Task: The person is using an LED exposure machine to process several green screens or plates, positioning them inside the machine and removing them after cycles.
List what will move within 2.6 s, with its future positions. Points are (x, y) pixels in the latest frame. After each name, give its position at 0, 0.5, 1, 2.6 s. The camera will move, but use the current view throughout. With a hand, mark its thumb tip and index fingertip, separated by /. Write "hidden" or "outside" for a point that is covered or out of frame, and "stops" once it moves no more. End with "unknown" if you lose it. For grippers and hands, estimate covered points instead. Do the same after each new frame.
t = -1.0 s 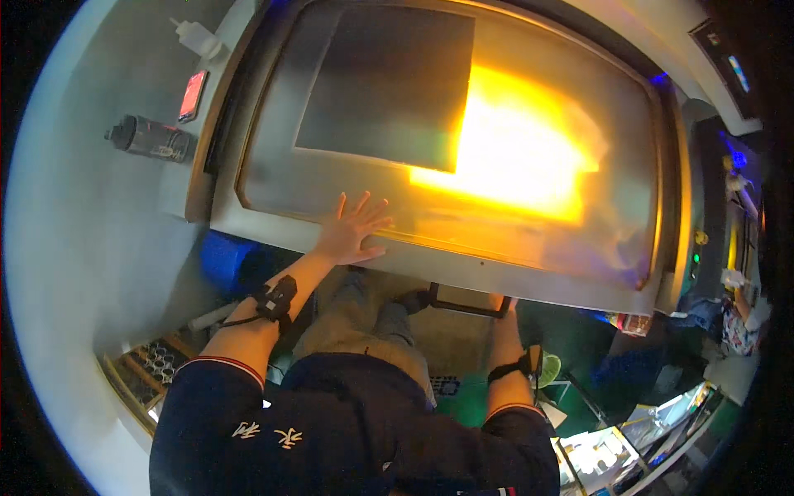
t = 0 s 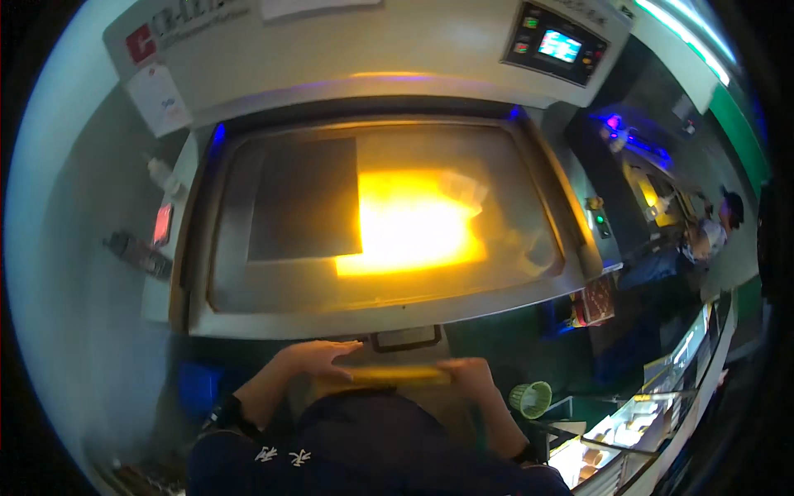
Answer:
long yellow squeegee: (382, 377) (309, 276) (297, 149) (352, 200)
left hand: (350, 366)/(359, 332) (266, 283)/(278, 263) (264, 159)/(276, 146) (308, 202)/(316, 192)
right hand: (451, 375)/(437, 364) (356, 278)/(341, 262) (340, 146)/(323, 136) (395, 205)/(384, 199)

